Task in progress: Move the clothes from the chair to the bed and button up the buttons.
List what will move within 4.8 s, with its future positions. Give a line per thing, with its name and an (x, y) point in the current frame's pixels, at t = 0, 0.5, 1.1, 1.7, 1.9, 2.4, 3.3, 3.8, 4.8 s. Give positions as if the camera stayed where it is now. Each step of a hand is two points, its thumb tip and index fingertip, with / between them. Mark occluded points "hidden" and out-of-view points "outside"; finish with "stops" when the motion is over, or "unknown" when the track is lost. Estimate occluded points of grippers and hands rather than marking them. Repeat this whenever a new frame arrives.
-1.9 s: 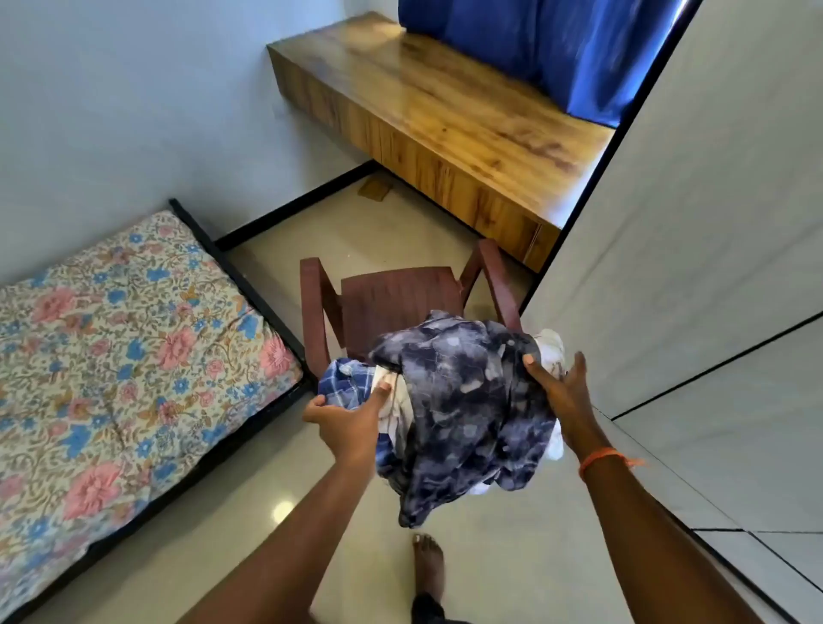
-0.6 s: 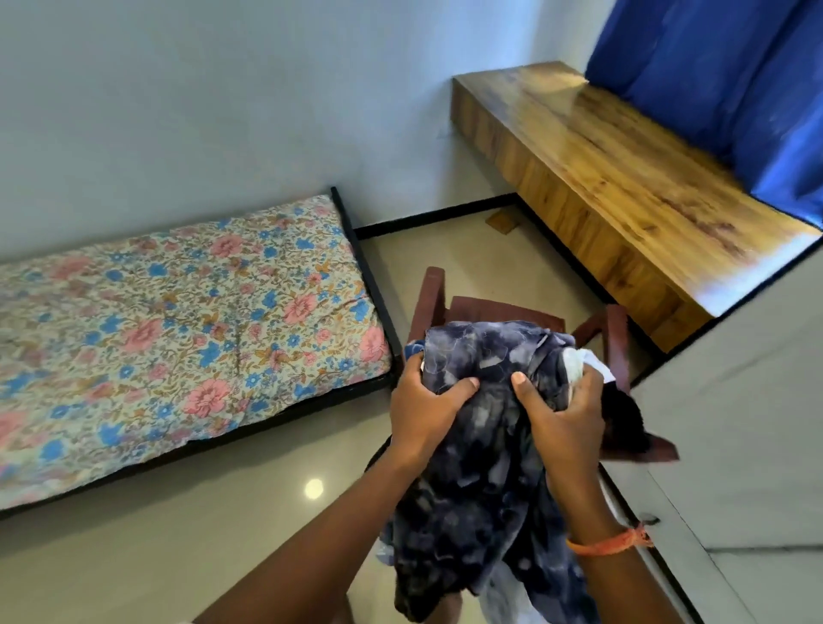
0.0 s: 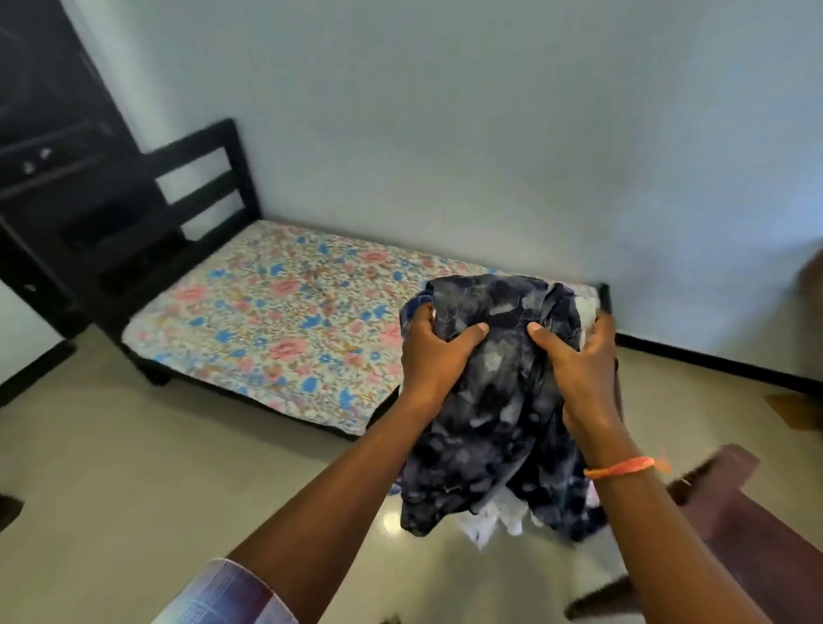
dark mottled button-up shirt: (495, 399) (336, 290) (230, 176) (204, 244) (216, 260) (216, 261) (299, 334) (317, 364) (336, 349)
bundle of white and blue plaid clothes: (498, 399) (350, 312) (250, 212) (223, 265) (230, 280) (236, 285) stops
left hand: (490, 320)/(447, 301) (311, 229)/(289, 229) (201, 138)/(180, 133) (202, 259)/(201, 267) (211, 278)/(201, 285) (217, 287)/(215, 287) (295, 342)/(298, 349) (287, 381)/(299, 376) (324, 380)/(317, 383)
right hand: (528, 323)/(571, 308) (341, 222)/(370, 210) (225, 130)/(239, 120) (225, 245)/(240, 243) (227, 277)/(244, 277) (232, 274)/(242, 283) (311, 317)/(313, 317) (327, 339)/(331, 341) (341, 352)/(332, 341)

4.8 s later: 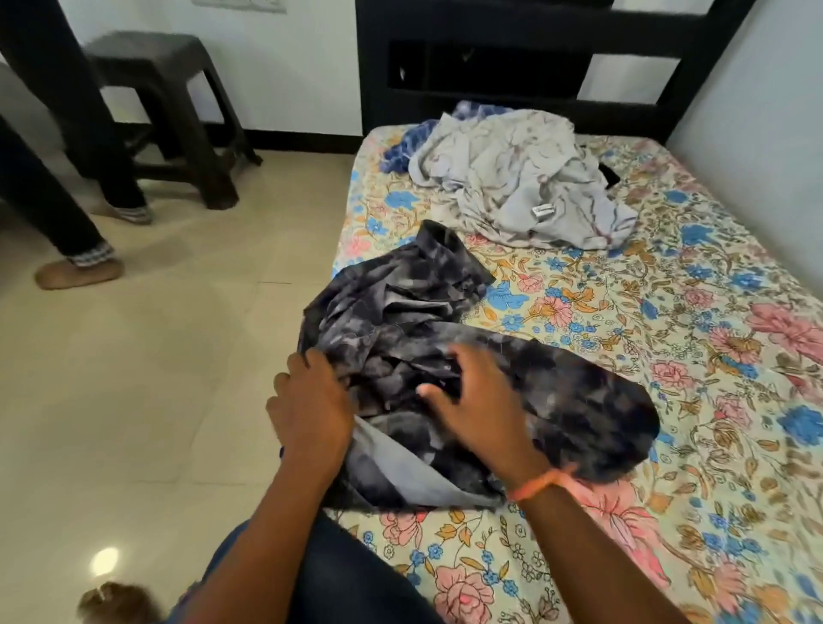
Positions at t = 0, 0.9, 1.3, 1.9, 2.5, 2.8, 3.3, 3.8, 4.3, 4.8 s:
dark mottled button-up shirt: (431, 367) (513, 377) (518, 382) (556, 342) (534, 339) (536, 354) (525, 383) (521, 388) (527, 396) (527, 398)
left hand: (336, 381)/(321, 371) (431, 371)/(398, 389) (446, 356)/(429, 361) (538, 246)/(523, 229) (557, 361)/(548, 368) (556, 375)/(558, 363) (523, 516)/(498, 507) (534, 483)/(514, 490) (526, 494)/(504, 500) (521, 536)/(498, 520)
right hand: (425, 384)/(449, 350) (555, 397)/(536, 431) (547, 426)/(564, 452) (712, 207)/(662, 240) (590, 378)/(633, 400) (597, 441)/(609, 439) (589, 504)/(604, 481) (762, 414)/(767, 417) (614, 549)/(610, 535) (641, 517)/(650, 519)

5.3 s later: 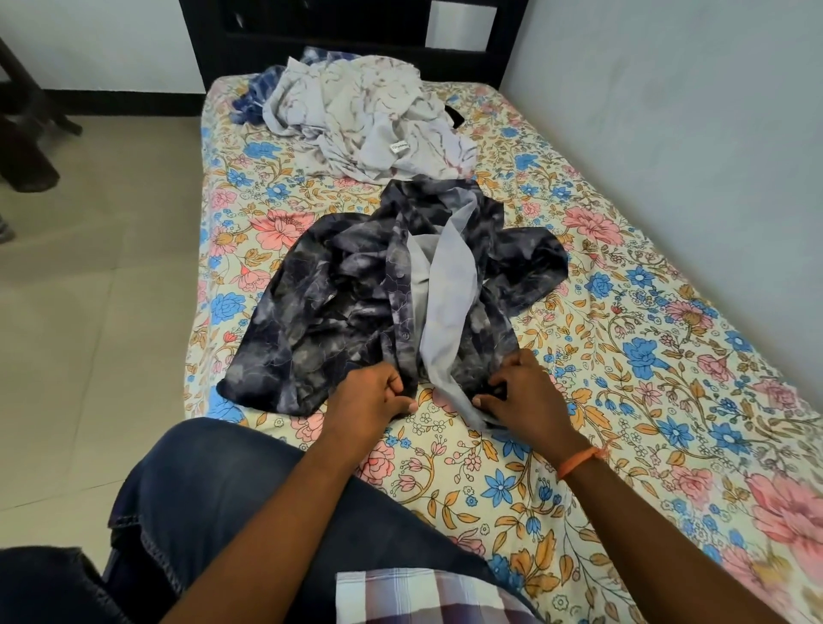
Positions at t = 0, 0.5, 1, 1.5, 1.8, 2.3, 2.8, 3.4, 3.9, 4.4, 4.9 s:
left hand: (417, 402)/(400, 396) (413, 389)/(406, 393) (414, 396)/(406, 404) (415, 335)/(415, 346) (422, 397)/(417, 408) (424, 368)/(426, 385) (419, 367)/(430, 380) (420, 382)/(432, 390) (440, 388)/(439, 387) (424, 388)/(428, 392) (421, 388)/(426, 393)
right hand: (475, 398)/(494, 391) (484, 385)/(500, 371) (466, 419)/(484, 419) (540, 312)/(534, 311) (440, 425)/(437, 404) (439, 376)/(445, 366) (438, 378)/(438, 378) (433, 402)/(434, 400) (432, 397)/(436, 397) (428, 402)/(433, 393) (423, 408)/(432, 391)

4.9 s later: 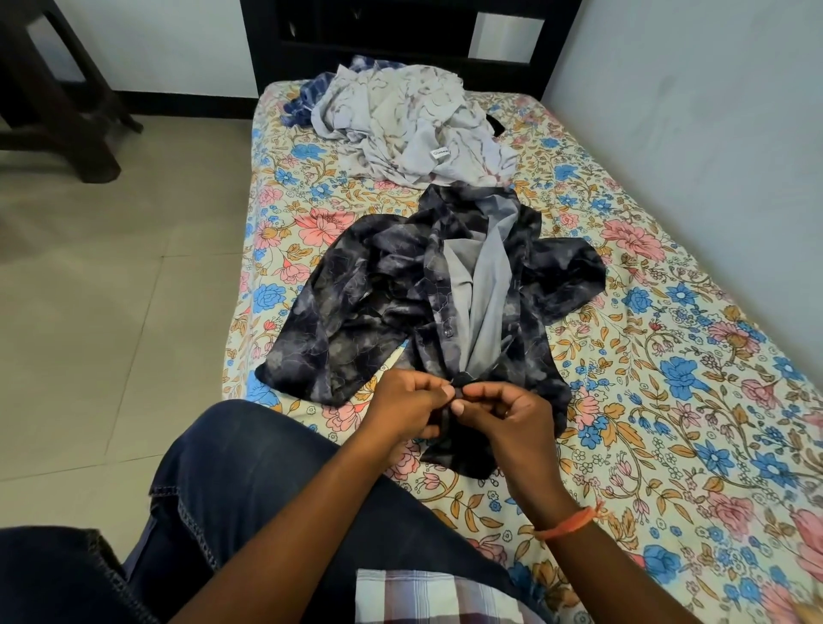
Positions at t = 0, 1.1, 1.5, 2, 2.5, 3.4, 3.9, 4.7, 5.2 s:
left hand: (453, 388)/(458, 392) (455, 393)/(455, 395) (455, 400)/(452, 393) (459, 396)/(449, 373) (452, 392)/(439, 367) (460, 392)/(463, 386) (452, 352)/(452, 348) (467, 312)/(471, 320) (472, 341)/(477, 353)
right hand: (454, 407)/(463, 390) (456, 399)/(465, 384) (462, 401)/(472, 385) (466, 401)/(480, 391) (471, 399)/(479, 390) (501, 351)/(499, 351) (519, 331)/(512, 338) (520, 302)/(510, 307) (494, 334)/(490, 332)

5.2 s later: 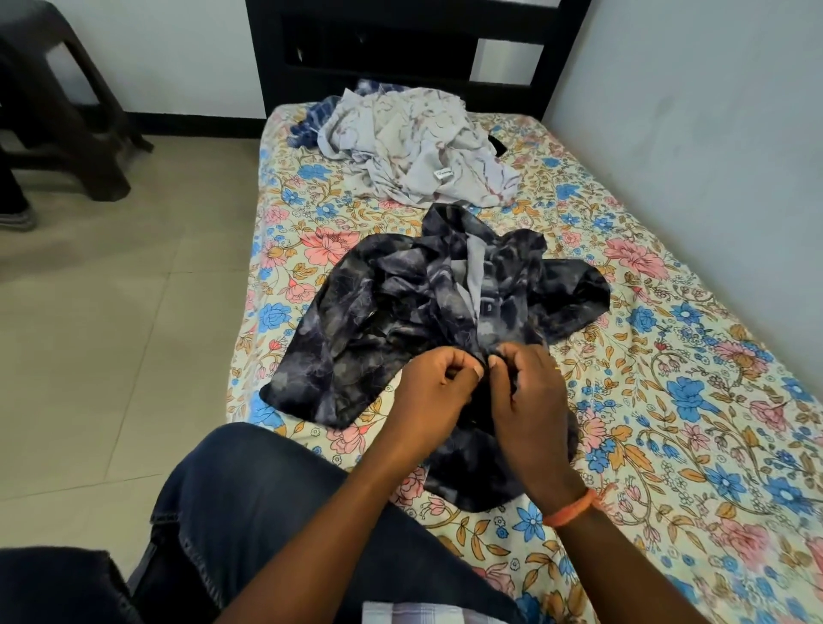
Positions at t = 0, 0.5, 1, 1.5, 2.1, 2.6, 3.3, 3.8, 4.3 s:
left hand: (478, 364)/(483, 376) (450, 351)/(458, 358) (452, 352)/(460, 359) (456, 357)/(465, 363) (477, 334)/(482, 345) (481, 341)/(486, 352) (483, 370)/(491, 376) stops
right hand: (499, 356)/(495, 354) (554, 307)/(559, 307) (486, 351)/(492, 355) (495, 400)/(506, 387) (516, 345)/(512, 321) (518, 350)/(512, 350) (496, 374)/(498, 389) (492, 376)/(488, 381) (507, 369)/(502, 374)

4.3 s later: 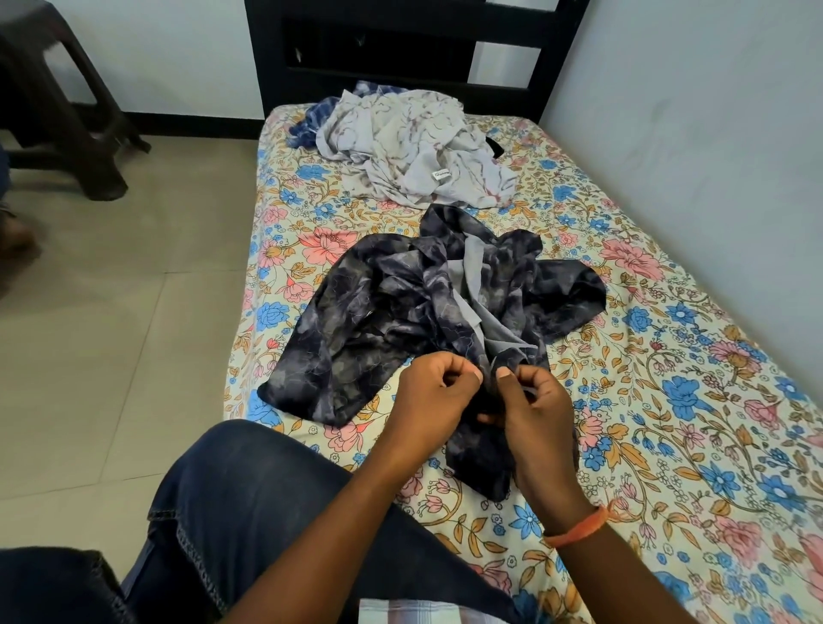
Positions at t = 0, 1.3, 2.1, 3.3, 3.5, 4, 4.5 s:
left hand: (476, 372)/(483, 378) (471, 374)/(482, 374) (467, 371)/(475, 387) (481, 393)/(452, 419) (456, 349)/(451, 356) (459, 375)/(460, 381) (467, 366)/(469, 376)
right hand: (504, 368)/(499, 372) (479, 389)/(486, 387) (473, 393)/(483, 384) (505, 374)/(502, 381) (498, 374)/(497, 378) (493, 376)/(495, 376) (489, 366)/(492, 358)

